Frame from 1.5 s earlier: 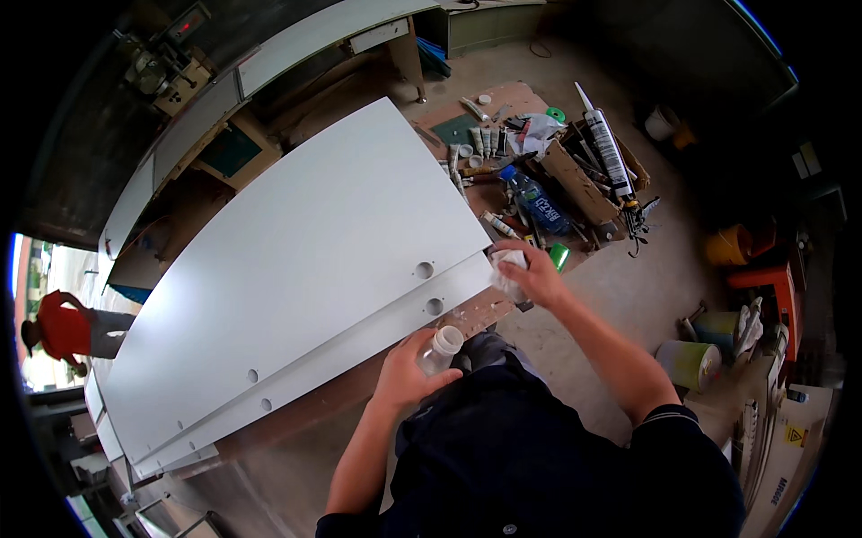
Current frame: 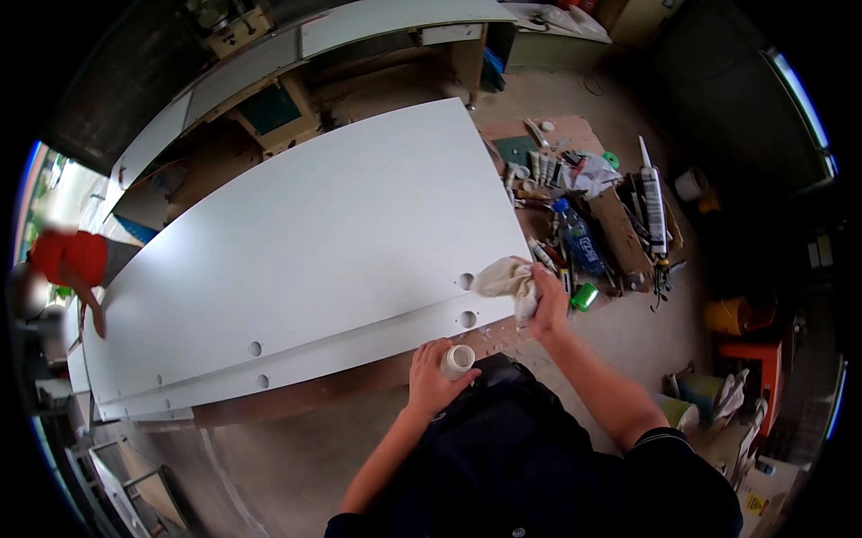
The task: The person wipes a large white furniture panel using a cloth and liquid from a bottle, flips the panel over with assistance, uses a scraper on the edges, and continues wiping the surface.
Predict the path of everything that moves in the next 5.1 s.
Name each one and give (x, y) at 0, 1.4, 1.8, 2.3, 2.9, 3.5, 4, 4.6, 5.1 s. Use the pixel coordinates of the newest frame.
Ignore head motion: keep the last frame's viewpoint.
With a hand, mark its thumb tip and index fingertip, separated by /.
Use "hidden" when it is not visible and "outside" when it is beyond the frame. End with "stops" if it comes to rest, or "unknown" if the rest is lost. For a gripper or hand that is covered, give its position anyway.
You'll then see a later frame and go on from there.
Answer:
white wiping cloth: (509, 282) (465, 164) (379, 150) (224, 222) (380, 100) (264, 176) (458, 118) (374, 167) (281, 178)
clear plastic bottle: (457, 362) (407, 340) (367, 321) (263, 379) (276, 387) (276, 364) (293, 344) (316, 335) (250, 328)
left hand: (474, 371)/(450, 347) (431, 339)/(385, 333) (393, 318)/(351, 301) (287, 374)/(251, 371) (299, 387)/(261, 373) (303, 369)/(263, 350) (322, 349)/(283, 329) (343, 334)/(303, 317) (278, 332)/(238, 312)
right hand: (531, 267)/(512, 264) (453, 190)/(446, 162) (379, 152)/(380, 131) (222, 226)/(223, 204) (360, 137)/(365, 131) (263, 175)/(266, 164) (452, 121)/(463, 105) (385, 194)/(376, 170) (284, 188)/(281, 170)

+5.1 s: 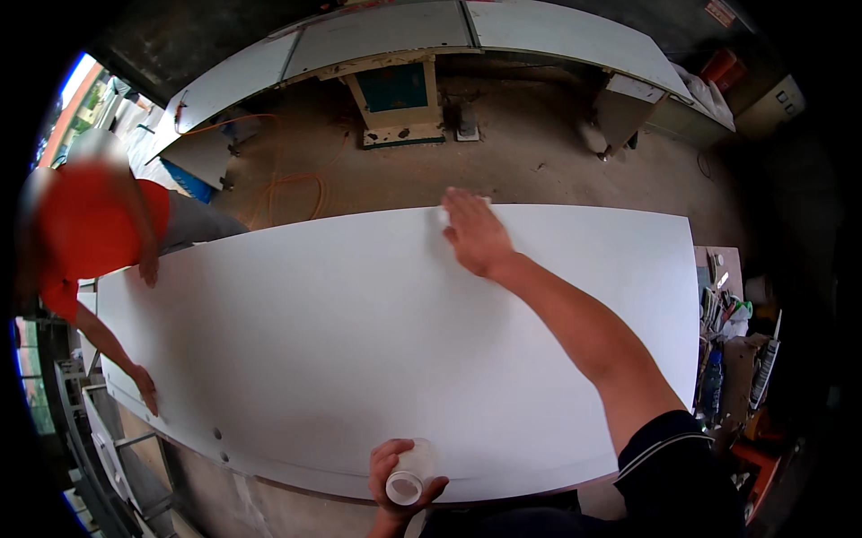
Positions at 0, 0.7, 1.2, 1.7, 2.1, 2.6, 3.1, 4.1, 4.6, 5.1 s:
white wiping cloth: (447, 213) (512, 199) (679, 330) (515, 368) (427, 416) (502, 417) (625, 401) (504, 430) (422, 438) (302, 370)
clear plastic bottle: (411, 475) (395, 468) (391, 485) (406, 536) outside outside outside outside (264, 534) (266, 525)
left hand: (449, 479)/(395, 454) (434, 479)/(381, 446) (426, 495)/(381, 462) outside/(392, 514) outside outside outside outside outside/(258, 520) (286, 531)/(254, 513)
right hand: (449, 230)/(447, 200) (509, 210)/(521, 182) (663, 336)/(678, 319) (492, 428)/(509, 387) (429, 467)/(437, 426) (467, 478)/(488, 435) (630, 403)/(659, 381) (285, 444)/(273, 403) (406, 448)/(414, 415) (391, 423)/(401, 395)

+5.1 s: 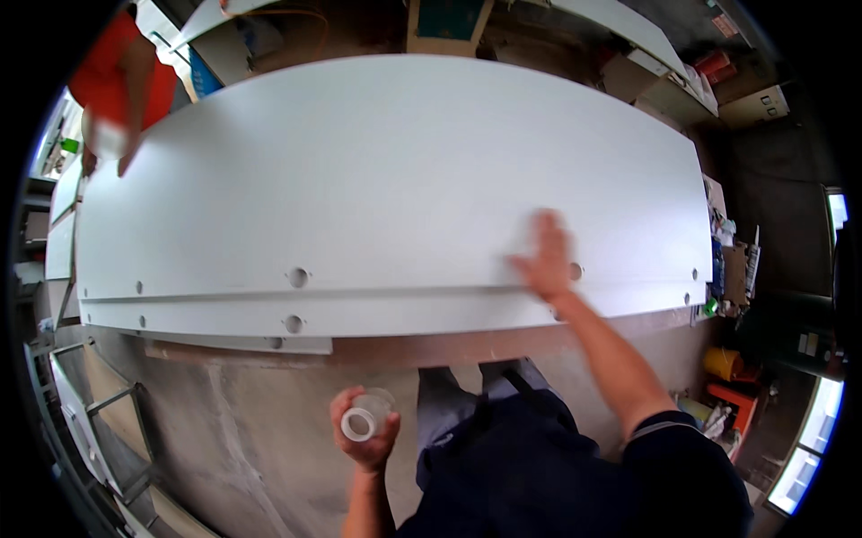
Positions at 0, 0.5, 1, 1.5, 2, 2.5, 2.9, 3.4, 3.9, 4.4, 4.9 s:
white wiping cloth: (443, 181) (323, 123) (668, 171) (603, 237) hidden hidden hidden hidden (635, 422) (625, 389) (612, 392)
clear plastic bottle: (366, 414) (409, 382) (487, 317) (542, 356) (526, 460) (593, 440) (632, 405) (637, 408) (601, 433) (550, 447) (509, 468)
left hand: (400, 415)/(347, 398) (438, 378)/(386, 363) (515, 317)/(474, 291) (565, 349)/(536, 335) (542, 452)/(507, 459) outside (520, 512)/(499, 510) (630, 425)/(624, 403) (612, 439)/(597, 420) (569, 450)/(546, 434) (528, 465)/(501, 461)
right hand: (512, 258)/(538, 218) (311, 186)/(313, 135) (664, 176)/(673, 170) (603, 229)/(592, 218) (549, 450)/(523, 437) (602, 443)/(603, 428) (635, 408)/(637, 396) (643, 413)/(646, 400) (623, 419)/(613, 404) (634, 372)/(615, 376) (660, 378)/(646, 372)

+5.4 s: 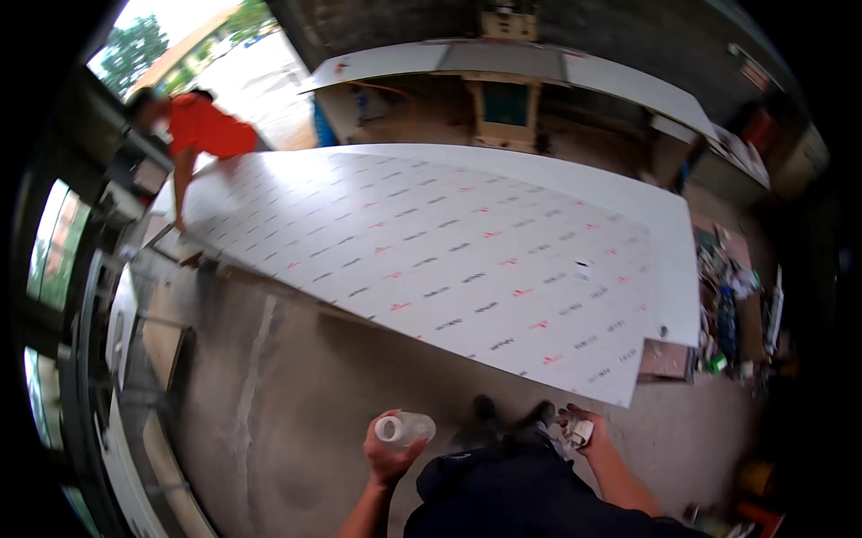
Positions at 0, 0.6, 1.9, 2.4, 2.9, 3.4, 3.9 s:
white wiping cloth: (576, 432) (619, 350) (619, 193) (650, 212) (396, 144) (515, 168) hidden
clear plastic bottle: (405, 430) (440, 402) (528, 366) (460, 337) (314, 305) (307, 293) (352, 270)
left hand: (421, 437)/(393, 415) (455, 416)/(434, 383) (547, 376)/(515, 347) (481, 349)/(450, 320) (327, 313)/(306, 295) (319, 301)/(305, 282) (370, 281)/(353, 256)
right hand: (579, 413)/(568, 405) (606, 369)/(618, 344) (590, 213)/(605, 195) (625, 224)/(642, 211) (366, 170)/(389, 153) (478, 183)/(504, 172) (646, 238)/(662, 233)

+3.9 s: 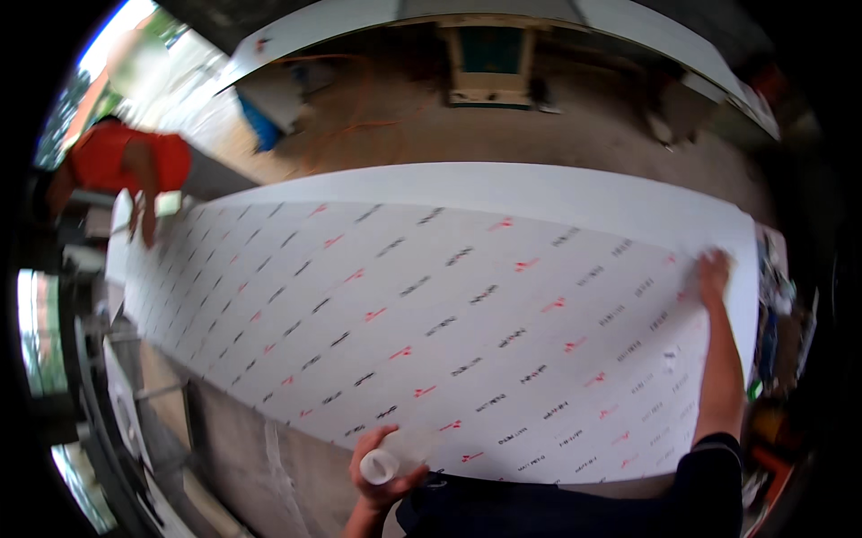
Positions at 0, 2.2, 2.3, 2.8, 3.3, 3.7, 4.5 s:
white wiping cloth: hidden (456, 416) (335, 392) (549, 435) (680, 441) (690, 430) (708, 269)
clear plastic bottle: (397, 456) (283, 494) (291, 506) (294, 493) (359, 500) (530, 520) (538, 446)
left hand: (428, 463)/(387, 431) (298, 510)/(271, 472) (310, 521)/(280, 482) (310, 509)/(286, 472) (371, 509)/(349, 477) (534, 535)/(528, 498) (555, 461)/(527, 417)
right hand: (700, 257)/(715, 248) (402, 443)/(431, 420) (329, 445)/(340, 415) (481, 444)/(524, 435) (639, 428)/(669, 427) (632, 441)/(667, 428) (681, 285)/(702, 260)

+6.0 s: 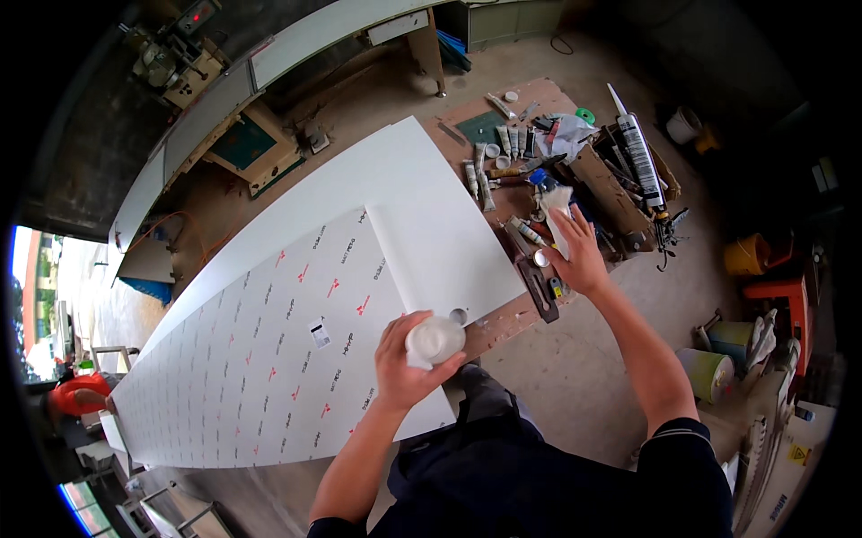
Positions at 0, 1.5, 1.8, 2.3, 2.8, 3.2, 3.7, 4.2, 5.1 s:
large white panel with printed film on one side: (236, 370) (210, 418) (215, 438) (223, 453) (227, 438) (218, 434) (223, 411) (240, 396) (243, 528)
left hand: (458, 355)/(427, 321) (414, 415)/(428, 409) (418, 392)/(427, 380) (417, 436)/(417, 426) (445, 437)/(428, 439) (424, 401)/(415, 410) (424, 404)/(417, 417) (427, 430)/(417, 432) outside
right hand: (547, 256)/(549, 221) (508, 293)/(509, 273) (456, 333)/(455, 337) (363, 255)/(354, 270) (351, 260)/(338, 276) (355, 268)/(341, 285) (330, 220)/(328, 248) (345, 243)/(344, 280) (274, 498)/(286, 501)

